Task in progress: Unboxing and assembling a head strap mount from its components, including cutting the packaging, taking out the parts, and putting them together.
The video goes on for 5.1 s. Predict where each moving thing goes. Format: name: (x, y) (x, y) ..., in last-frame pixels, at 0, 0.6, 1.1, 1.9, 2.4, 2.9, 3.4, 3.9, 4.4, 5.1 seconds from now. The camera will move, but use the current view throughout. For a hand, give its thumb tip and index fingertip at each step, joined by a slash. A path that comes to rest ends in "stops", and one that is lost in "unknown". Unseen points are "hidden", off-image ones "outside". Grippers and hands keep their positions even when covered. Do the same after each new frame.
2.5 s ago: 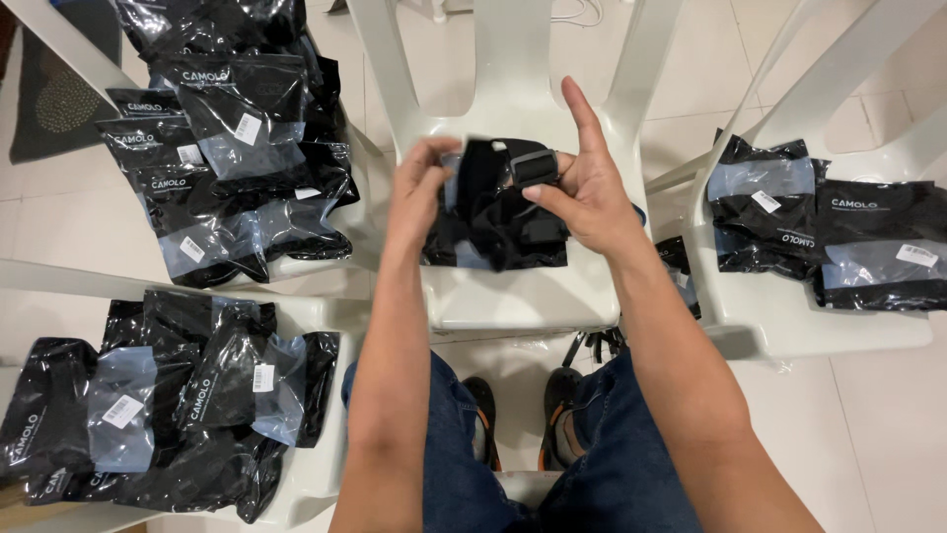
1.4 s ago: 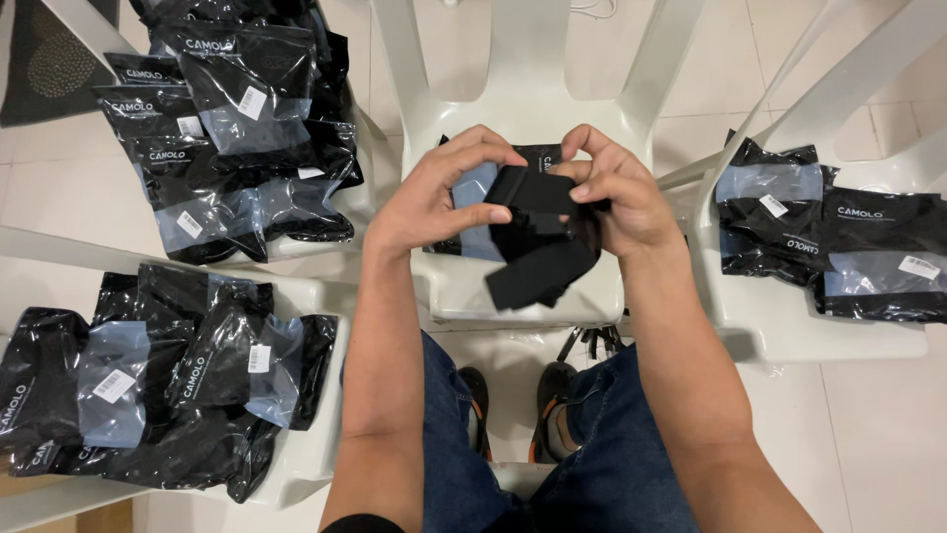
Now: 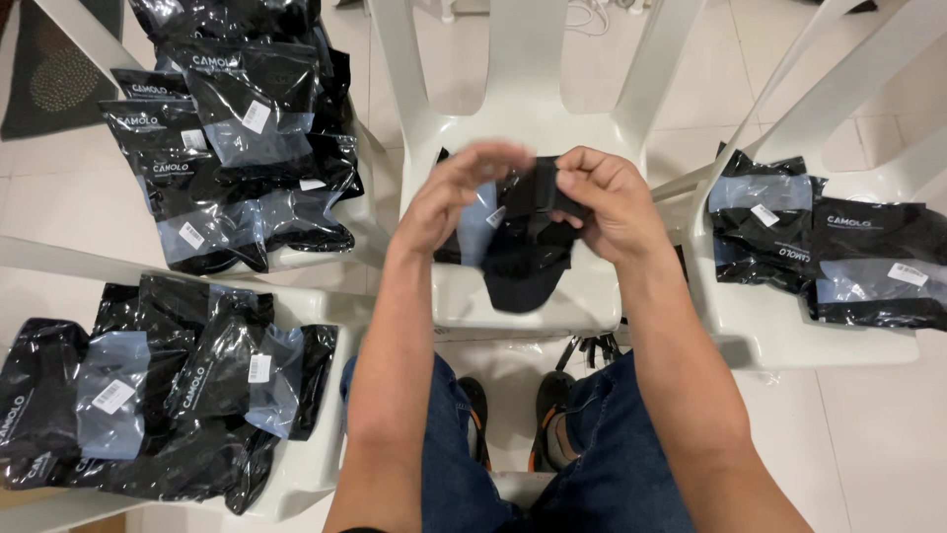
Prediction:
black elastic head strap mount: (530, 234) (549, 239) (534, 252) (569, 211) (533, 215) (549, 231) (565, 212) (551, 196) (525, 181) (545, 154)
left hand: (479, 202)/(524, 158) (505, 236)/(503, 192) (521, 248)/(519, 189) (542, 244)/(550, 207) (549, 228)/(551, 158) (533, 224)/(532, 174) (483, 203)/(477, 153) (540, 273)/(554, 171) (493, 194)/(520, 152) (509, 147)/(509, 142)
right hand: (560, 184)/(560, 181) (552, 198)/(553, 203) (529, 230)/(517, 217) (655, 144)/(651, 111) (563, 182)/(564, 159) (568, 187)/(579, 164) (646, 173)/(655, 136) (575, 180)/(569, 184) (612, 163)/(597, 165) (605, 156)/(597, 173)

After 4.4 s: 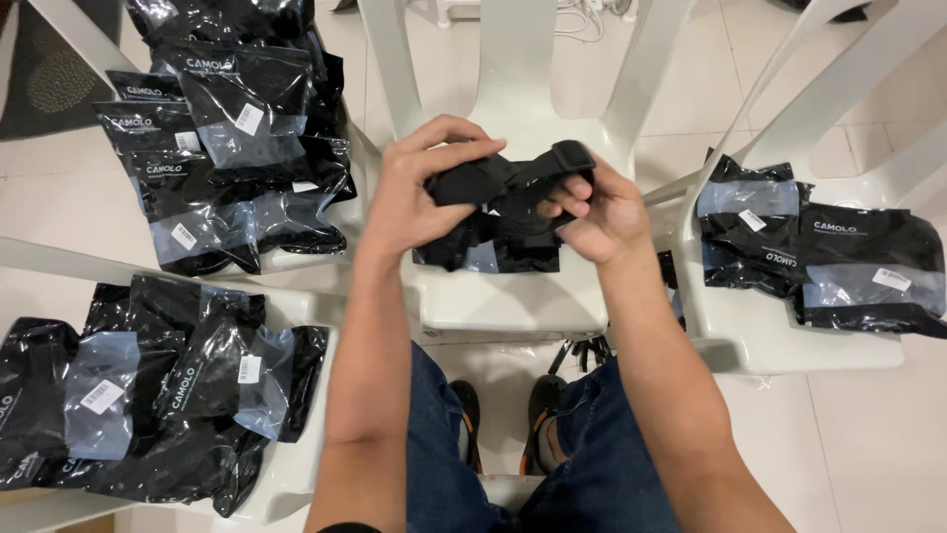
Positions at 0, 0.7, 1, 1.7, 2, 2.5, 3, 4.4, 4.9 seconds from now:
black elastic head strap mount: (511, 185) (530, 159) (467, 151) (520, 236) (509, 222) (508, 226) (522, 201) (530, 193) (491, 130)
left hand: (479, 198)/(504, 157) (495, 152)/(494, 147) (415, 123)/(411, 120) (528, 236)/(541, 180) (512, 224)/(526, 172) (503, 240)/(523, 186) (530, 222)/(546, 163) (499, 195)/(515, 157) (440, 132)/(443, 97)
right hand: (597, 169)/(582, 170) (590, 162)/(581, 178) (551, 191)/(553, 213) (533, 192)/(533, 216) (544, 194)/(548, 226) (529, 220)/(516, 248) (575, 162)/(568, 175) (586, 162)/(568, 163) (578, 172)/(547, 182)

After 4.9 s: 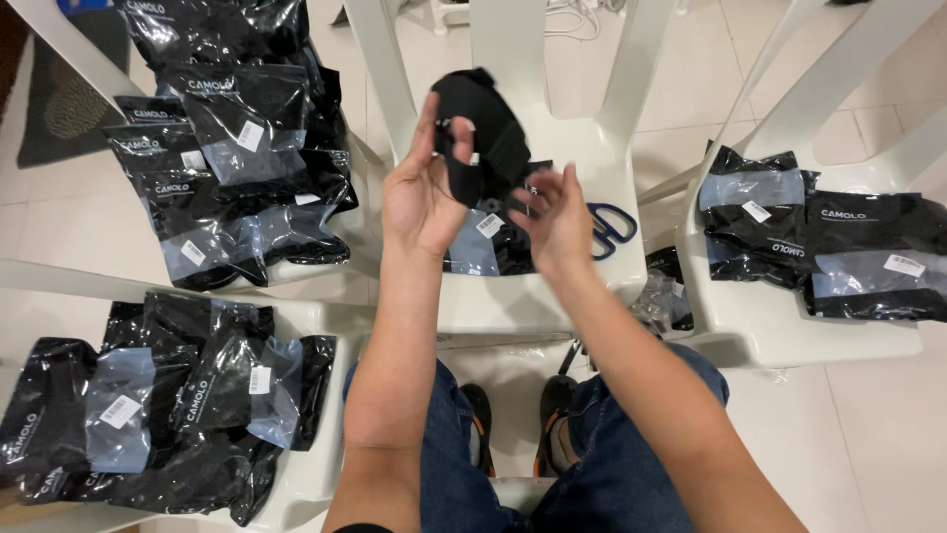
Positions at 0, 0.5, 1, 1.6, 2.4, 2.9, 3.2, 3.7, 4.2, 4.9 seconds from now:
black elastic head strap mount: (484, 136) (491, 131) (542, 206) (548, 237) (534, 231) (555, 174) (543, 170) (525, 175) (541, 195) (470, 164)
left hand: (433, 141)/(435, 107) (431, 141)/(432, 98) (514, 194)/(526, 173) (514, 209)/(524, 213) (482, 200)/(491, 207) (557, 208)/(516, 156) (531, 198)/(453, 163) (512, 187)/(516, 113) (541, 246)/(537, 192) (409, 120)/(397, 127)
right hand: (574, 173)/(543, 185) (525, 183)/(538, 151) (555, 181)/(547, 167) (563, 214)/(551, 206) (576, 210)/(566, 202) (579, 163)/(581, 151) (571, 159)/(581, 143) (546, 172)/(566, 161) (571, 184)/(582, 167) (532, 212)/(560, 203)

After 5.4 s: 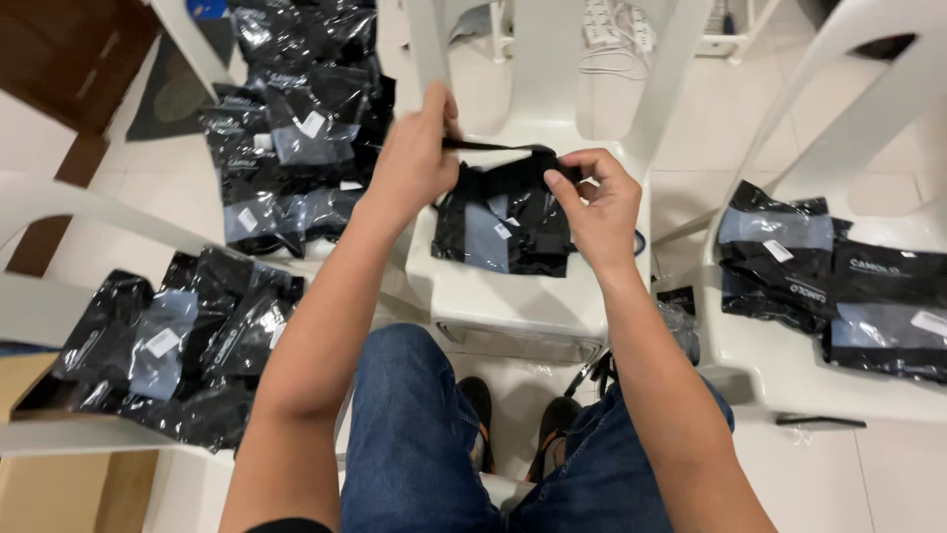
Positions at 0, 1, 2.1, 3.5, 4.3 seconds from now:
black elastic head strap mount: (503, 175) (477, 194) (547, 222) (538, 204) (483, 211)
left hand: (433, 169)/(449, 125) (452, 127)/(434, 150) (532, 270)/(521, 223) (513, 229)/(533, 193) (438, 164)/(448, 195)
right hand: (554, 179)/(563, 177) (524, 211)/(538, 205) (589, 175)/(605, 172) (557, 193)/(571, 185) (548, 219)/(559, 207)

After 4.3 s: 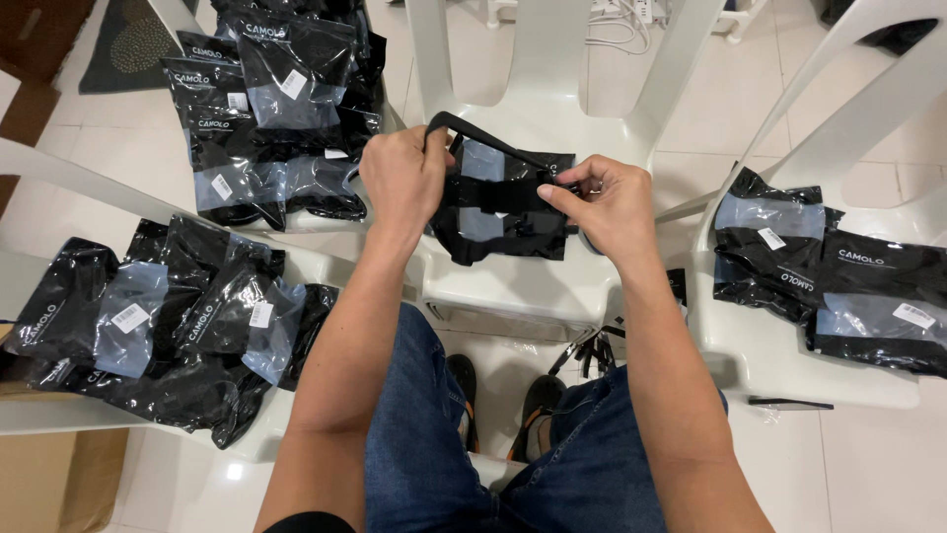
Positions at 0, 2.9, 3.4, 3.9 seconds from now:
black elastic head strap mount: (485, 190) (575, 51) (567, 99) (549, 144)
left hand: (439, 136)/(448, 171) outside (583, 49)/(568, 40) (461, 163)/(488, 112)
right hand: (553, 200)/(565, 188) (564, 201)/(598, 185) (566, 175)/(614, 115) (534, 172)/(547, 101)

